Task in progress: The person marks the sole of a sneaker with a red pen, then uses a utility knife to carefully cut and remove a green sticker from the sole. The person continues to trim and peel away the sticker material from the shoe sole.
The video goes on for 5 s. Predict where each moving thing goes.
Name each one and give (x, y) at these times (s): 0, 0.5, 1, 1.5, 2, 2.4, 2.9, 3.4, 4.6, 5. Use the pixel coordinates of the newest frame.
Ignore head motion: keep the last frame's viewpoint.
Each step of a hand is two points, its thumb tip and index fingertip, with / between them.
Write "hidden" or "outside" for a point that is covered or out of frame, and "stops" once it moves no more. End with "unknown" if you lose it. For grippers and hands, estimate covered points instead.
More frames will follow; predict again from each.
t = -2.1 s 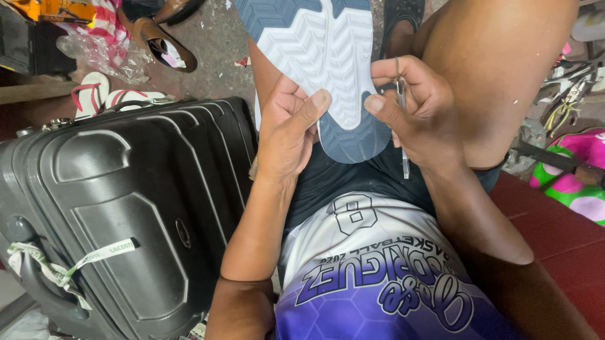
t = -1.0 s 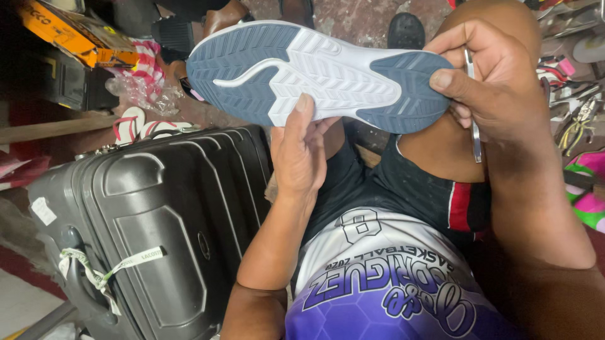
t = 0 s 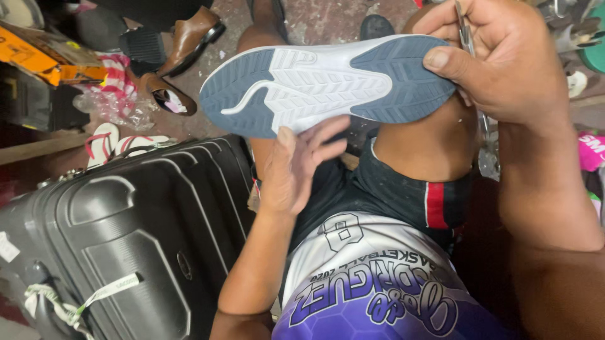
sneaker with blue-gray and white sole: (326, 85) (371, 97) (354, 83) (341, 83) (349, 89) (355, 99) (355, 93) stops
metal utility knife: (474, 66) (471, 53) (486, 58) (458, 86) (412, 110) (404, 113) (392, 110) (395, 114) (408, 110) (395, 103)
left hand: (289, 128)/(320, 111) (362, 76)/(331, 72) (359, 36)/(329, 65) (332, 20)/(335, 57) (325, 39)/(349, 58) (336, 53)/(339, 86) (331, 57)/(336, 86) (333, 57)/(338, 84) (333, 54)/(337, 82) (332, 56)/(333, 86)
right hand: (426, 57)/(422, 36) (411, 70)/(404, 48) (475, 18)/(466, 37) (470, 68)/(467, 62) (395, 109)/(407, 103) (386, 107)/(404, 103) (373, 106)/(389, 102) (376, 111)/(392, 107) (400, 111)/(410, 94) (388, 106)/(396, 91)

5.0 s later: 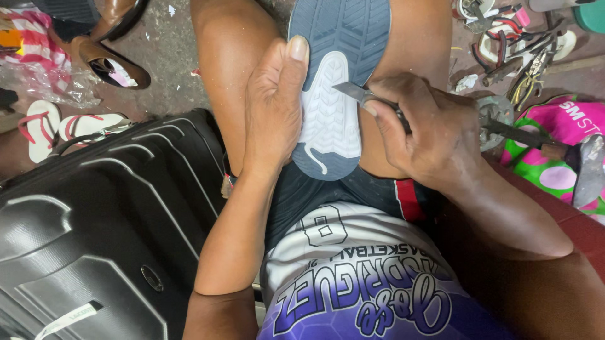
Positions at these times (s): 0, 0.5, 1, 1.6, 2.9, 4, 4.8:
right hand: (372, 105)/(381, 88) (374, 106)/(382, 91) (376, 112)/(388, 96) (370, 113)/(391, 95) (363, 115)/(383, 97) (354, 116)/(372, 100) (355, 117)/(376, 98)

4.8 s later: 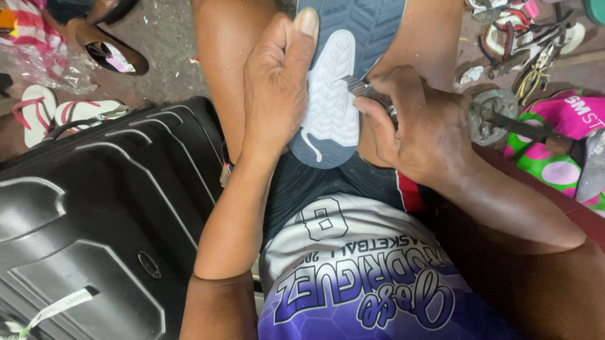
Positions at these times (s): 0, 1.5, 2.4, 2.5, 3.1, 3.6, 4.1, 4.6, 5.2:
left hand: (308, 23)/(301, 64) (312, 18)/(307, 59) (305, 23)/(299, 67) (304, 24)/(300, 66) (302, 19)/(307, 54) (304, 22)/(303, 60) (303, 27)/(299, 67) (306, 26)/(305, 60) (304, 27)/(315, 50)

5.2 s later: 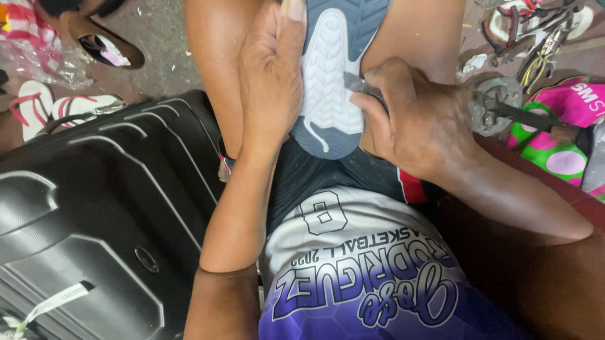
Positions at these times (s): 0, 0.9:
left hand: (297, 14)/(310, 39) (296, 5)/outside

